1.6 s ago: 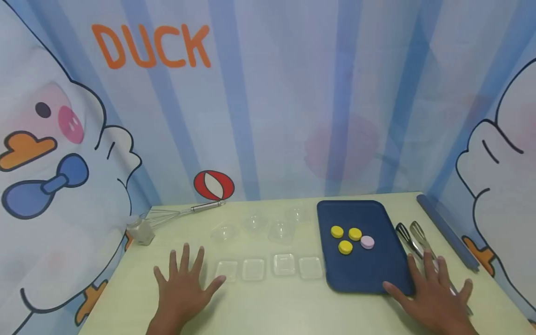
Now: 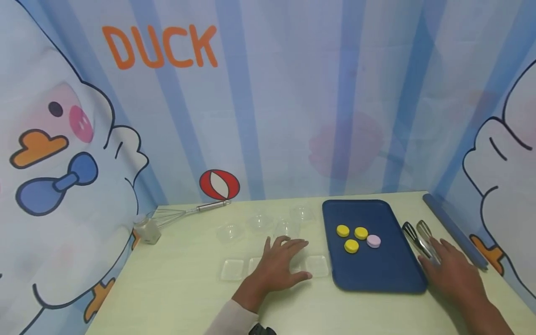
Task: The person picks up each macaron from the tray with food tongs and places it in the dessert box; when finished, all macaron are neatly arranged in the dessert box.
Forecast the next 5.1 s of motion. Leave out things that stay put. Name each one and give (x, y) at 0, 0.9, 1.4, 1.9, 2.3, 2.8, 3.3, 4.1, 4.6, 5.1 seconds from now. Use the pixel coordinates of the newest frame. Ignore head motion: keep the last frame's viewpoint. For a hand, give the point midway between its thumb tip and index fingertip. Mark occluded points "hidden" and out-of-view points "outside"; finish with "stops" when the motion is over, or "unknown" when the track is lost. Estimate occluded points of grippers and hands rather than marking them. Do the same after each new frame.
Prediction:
metal food tongs: (435, 256) (436, 256) (434, 252) (425, 246) (411, 244) (397, 242) (393, 241) (392, 242) (392, 242) (388, 246)
right hand: (413, 242) (420, 245) (421, 238) (409, 234) (394, 234) (383, 233) (378, 234) (376, 235) stops

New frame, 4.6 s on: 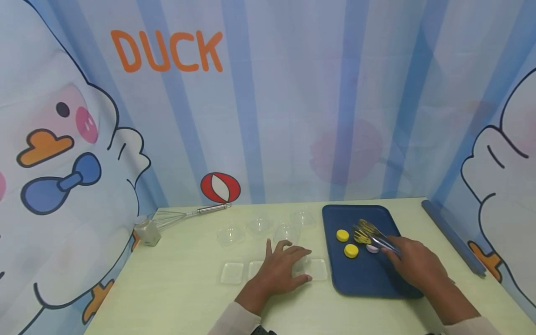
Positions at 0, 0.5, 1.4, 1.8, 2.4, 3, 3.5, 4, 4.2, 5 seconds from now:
metal food tongs: (392, 247) (388, 250) (364, 266) (352, 269) (349, 272) (348, 273) (348, 272) (360, 268) (365, 266) (380, 260)
yellow macaron: (362, 235) (358, 233) (330, 252) (320, 258) (318, 264) stops
right hand: (375, 238) (374, 240) (347, 256) (340, 261) (336, 265) (334, 266) (334, 264) (346, 260) (352, 258) (369, 253)

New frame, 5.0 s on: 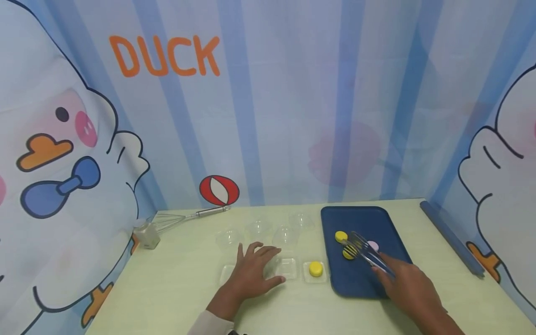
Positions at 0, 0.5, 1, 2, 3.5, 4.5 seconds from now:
metal food tongs: (378, 262) (379, 263) (380, 264) (378, 264) (343, 263) (316, 269)
yellow macaron: (349, 252) (350, 252) (350, 252) (350, 251) (313, 247) (287, 264)
right hand: (367, 254) (370, 256) (368, 257) (368, 257) (331, 253) (309, 263)

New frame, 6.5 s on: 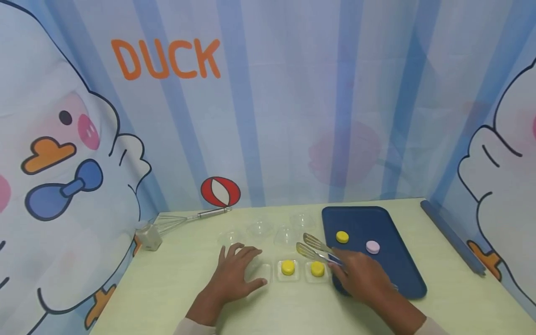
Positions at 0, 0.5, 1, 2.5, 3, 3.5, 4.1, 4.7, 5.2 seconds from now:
metal food tongs: (334, 259) (351, 247) (367, 246) (366, 249) (365, 246) (361, 242) (342, 248) (314, 258) (298, 264)
yellow macaron: (342, 237) (342, 237) (342, 237) (343, 236) (343, 233) (338, 227) (318, 232) (287, 246) (270, 255)
right hand: (324, 252) (341, 240) (356, 239) (357, 243) (355, 241) (351, 238) (334, 242) (308, 250) (292, 255)

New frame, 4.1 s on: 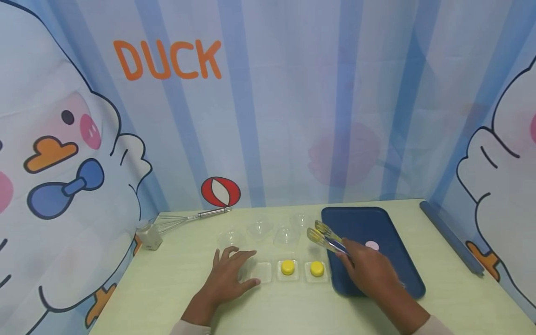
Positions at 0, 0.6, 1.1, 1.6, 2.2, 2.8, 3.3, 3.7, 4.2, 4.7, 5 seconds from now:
metal food tongs: (342, 248) (314, 258) (298, 264) (291, 268) (288, 269) (287, 270) (296, 265) (306, 260) (332, 261) (353, 259) (361, 257)
yellow macaron: (317, 232) (287, 246) (270, 255) (262, 264) (260, 268) stops
left hand: (258, 258) (258, 258) (258, 257) (258, 257) (258, 257) (258, 257) (254, 256) (241, 259) (233, 263) stops
right hand: (333, 242) (307, 250) (292, 255) (285, 264) (282, 265) (281, 265) (289, 257) (300, 252) (323, 253) (343, 251) (350, 250)

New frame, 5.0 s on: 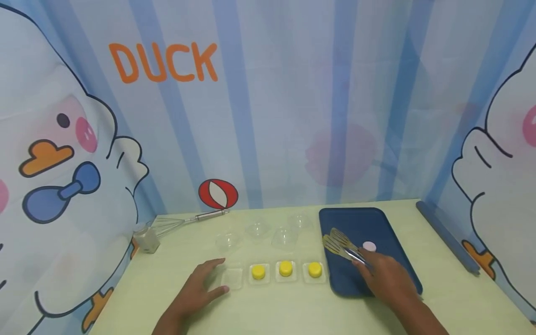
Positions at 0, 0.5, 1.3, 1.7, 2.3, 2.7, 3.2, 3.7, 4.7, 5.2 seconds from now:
metal food tongs: (358, 257) (384, 254) (397, 261) (398, 261) (397, 260) (397, 264) (397, 263) (390, 260) (346, 250) (325, 249)
pink macaron: (369, 247) (369, 247) (369, 247) (369, 247) (369, 247) (369, 247) (370, 246) (363, 243) (317, 235) (296, 237)
right hand: (347, 250) (372, 247) (385, 253) (386, 254) (386, 253) (385, 255) (384, 256) (376, 250) (334, 242) (316, 243)

